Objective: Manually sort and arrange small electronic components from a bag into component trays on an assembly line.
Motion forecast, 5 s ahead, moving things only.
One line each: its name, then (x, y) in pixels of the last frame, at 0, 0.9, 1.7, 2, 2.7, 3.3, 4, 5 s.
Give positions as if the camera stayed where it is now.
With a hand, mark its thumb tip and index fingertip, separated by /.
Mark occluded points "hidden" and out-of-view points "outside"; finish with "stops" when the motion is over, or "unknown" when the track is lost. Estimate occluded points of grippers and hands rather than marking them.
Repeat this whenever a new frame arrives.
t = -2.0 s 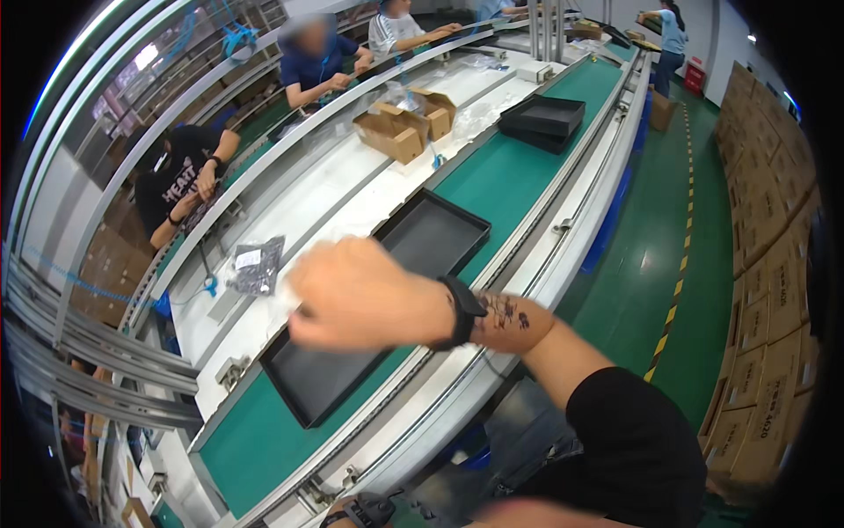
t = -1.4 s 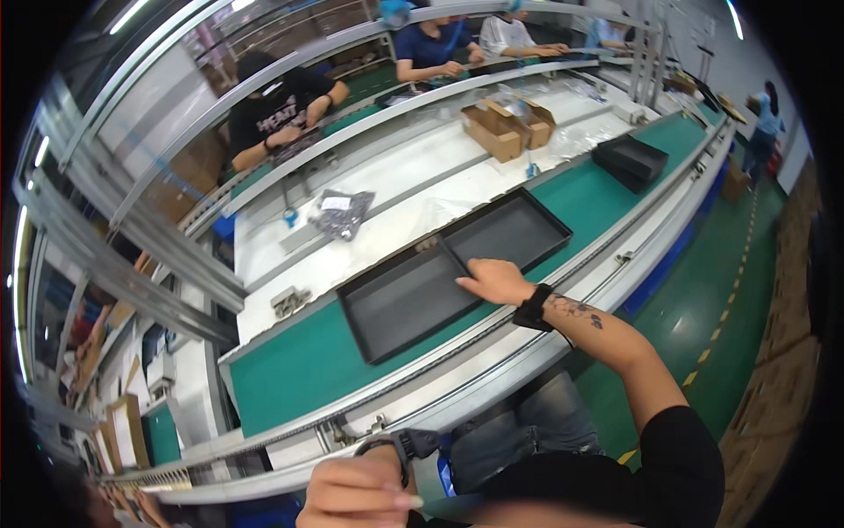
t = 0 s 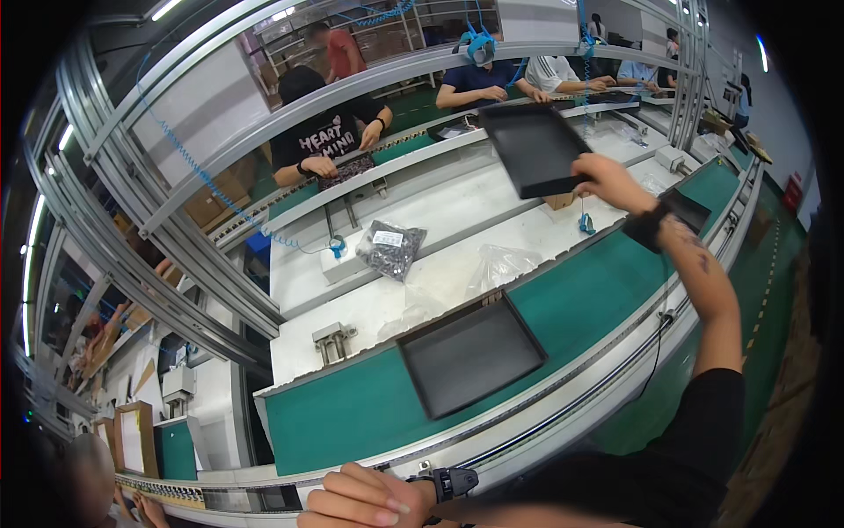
left hand: (400, 495)/(412, 481) (513, 394)/(509, 388) (511, 398)/(507, 389) (515, 394)/(514, 387) (507, 388)/(499, 372) (517, 394)/(515, 382) (490, 384)/(489, 380) (484, 223)/(491, 227)
right hand: (581, 191)/(577, 174) (531, 170)/(530, 160) (533, 170)/(538, 163) (538, 172)/(548, 164) (523, 174)/(527, 157) (527, 176)/(529, 163) (528, 174)/(532, 165) (527, 183)/(529, 173)

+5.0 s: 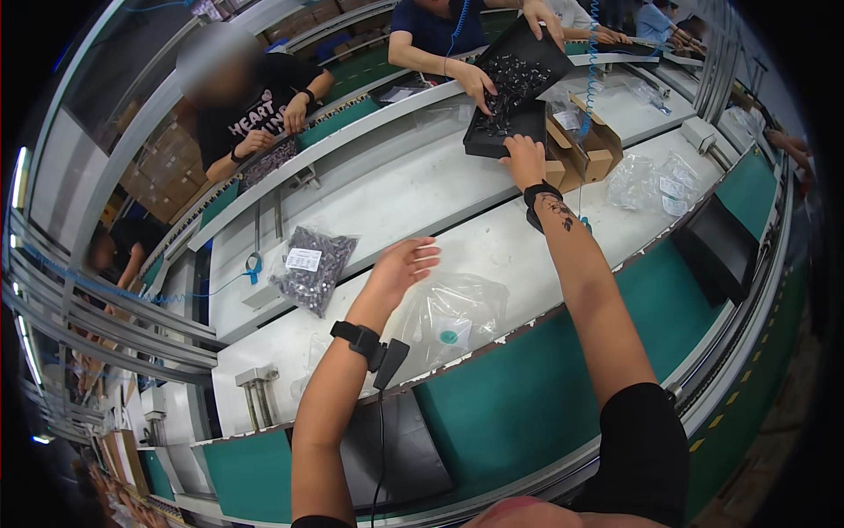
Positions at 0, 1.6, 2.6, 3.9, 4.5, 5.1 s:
black plastic tray: (506, 128) (509, 128) (451, 245) (533, 352) (538, 369) (538, 369)
black plastic tray: (382, 451) (382, 451) (382, 451) (382, 451) (371, 456) (339, 484)
left hand: (421, 243)/(435, 244) (401, 245)/(414, 245) (407, 312)/(424, 300) (423, 376)/(389, 338) (327, 466)/(312, 465) (256, 429)/(259, 443)
right hand: (503, 161)/(506, 146) (507, 161)/(509, 147) (462, 327)/(463, 307) (590, 358)/(579, 392) (452, 485)/(464, 468) (293, 365)/(315, 339)

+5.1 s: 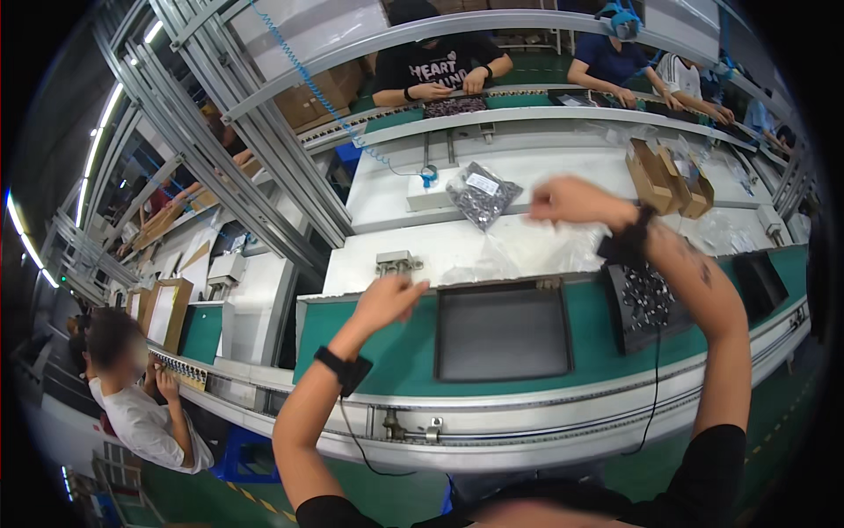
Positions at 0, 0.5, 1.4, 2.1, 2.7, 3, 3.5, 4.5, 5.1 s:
clear plastic bag of capacitors: (483, 194) (497, 196) (532, 241) (580, 350) (568, 347) (588, 358) (553, 330) (530, 331) (523, 334)
left hand: (427, 282)/(411, 303) (443, 295)/(435, 278) (496, 185)/(491, 179) (593, 329)/(574, 258) (558, 262)/(547, 236) (553, 257)/(569, 230) (506, 248)/(525, 217) (479, 228)/(486, 205) (498, 247)/(509, 228)
right hand: (526, 222)/(537, 216) (463, 195)/(458, 182) (562, 189)/(581, 190) (613, 356)/(627, 351) (594, 320)/(607, 311) (591, 327)/(613, 314) (534, 302)/(546, 282) (526, 319)/(540, 313) (536, 345)/(540, 325)

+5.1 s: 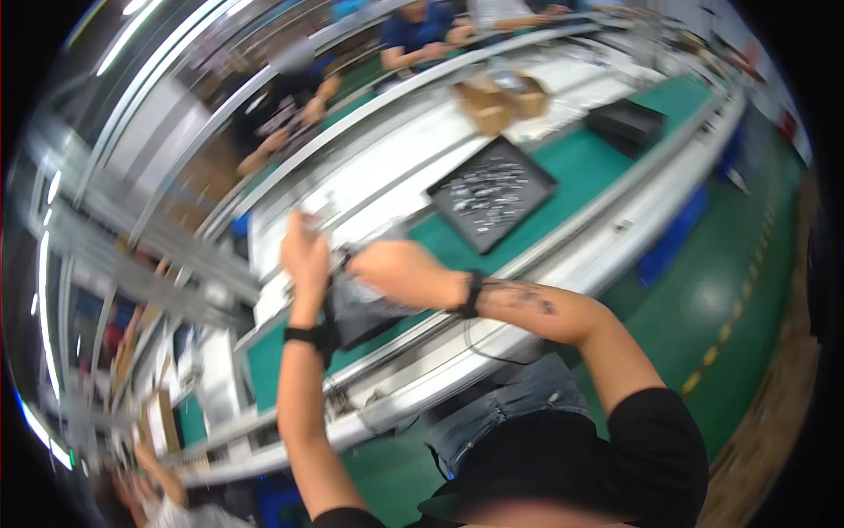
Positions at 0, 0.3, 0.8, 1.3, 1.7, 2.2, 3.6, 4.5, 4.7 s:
clear plastic bag of capacitors: (359, 284) (357, 264) (391, 254) (397, 264) (389, 252) (379, 261) (370, 266) (381, 253) (383, 250)
left hand: (314, 235)/(313, 218) (298, 198)/(289, 189) (325, 229)/(344, 233) (349, 262)/(378, 266) (348, 258)/(375, 263) (338, 255)/(374, 257) (349, 268)/(363, 264) (347, 260)/(356, 259) (345, 257)/(356, 256)
right hand: (365, 285)/(357, 268) (465, 217)/(451, 208) (442, 235)/(416, 252) (415, 257)/(409, 238) (395, 237)/(391, 227) (388, 244)/(384, 235) (376, 255)/(363, 231) (395, 233)/(380, 212) (397, 225)/(385, 213)

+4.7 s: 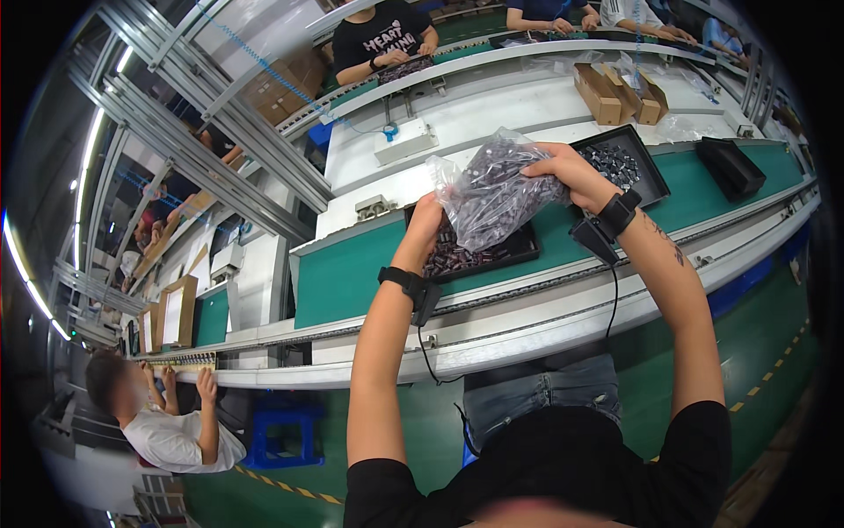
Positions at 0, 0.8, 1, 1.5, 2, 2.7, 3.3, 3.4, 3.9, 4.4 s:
clear plastic bag of capacitors: (496, 191) (504, 190) (503, 191) (508, 184) (515, 163) (505, 164) (512, 190) (513, 189) (518, 162) (451, 89)
left hand: (448, 187)/(458, 191) (452, 185)/(466, 195) (454, 184)/(467, 194) (458, 174)/(471, 183) (463, 119)/(473, 144) (451, 98)/(455, 115) (448, 123)/(467, 143) (449, 125)/(465, 148) (446, 88)/(462, 101) (409, 71)/(402, 50)
right hand: (526, 170)/(513, 155) (536, 172)/(522, 165) (540, 171)/(528, 168) (550, 169)/(540, 172) (561, 168)/(547, 173) (528, 168)/(489, 206) (538, 194)/(502, 226) (543, 190)/(507, 217) (556, 174)/(518, 197) (644, 186)/(630, 192)

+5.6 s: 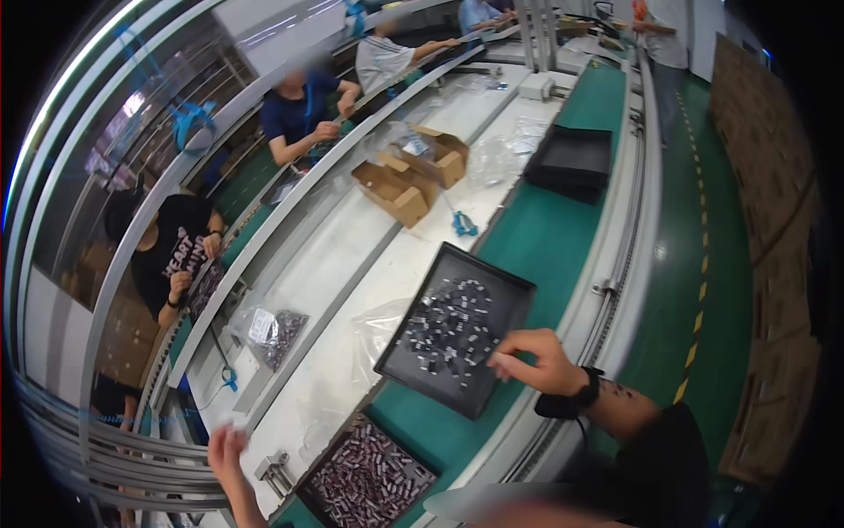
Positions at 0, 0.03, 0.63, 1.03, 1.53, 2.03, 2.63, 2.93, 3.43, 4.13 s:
left hand: (229, 425)/(230, 414) (231, 448)/(232, 438) outside outside outside outside outside outside outside outside/(314, 519)
right hand: (499, 361)/(495, 365) (496, 362)/(492, 366) outside outside outside outside (412, 440)/(440, 436) (413, 436)/(440, 428) (415, 426)/(440, 422) (414, 429)/(440, 424)

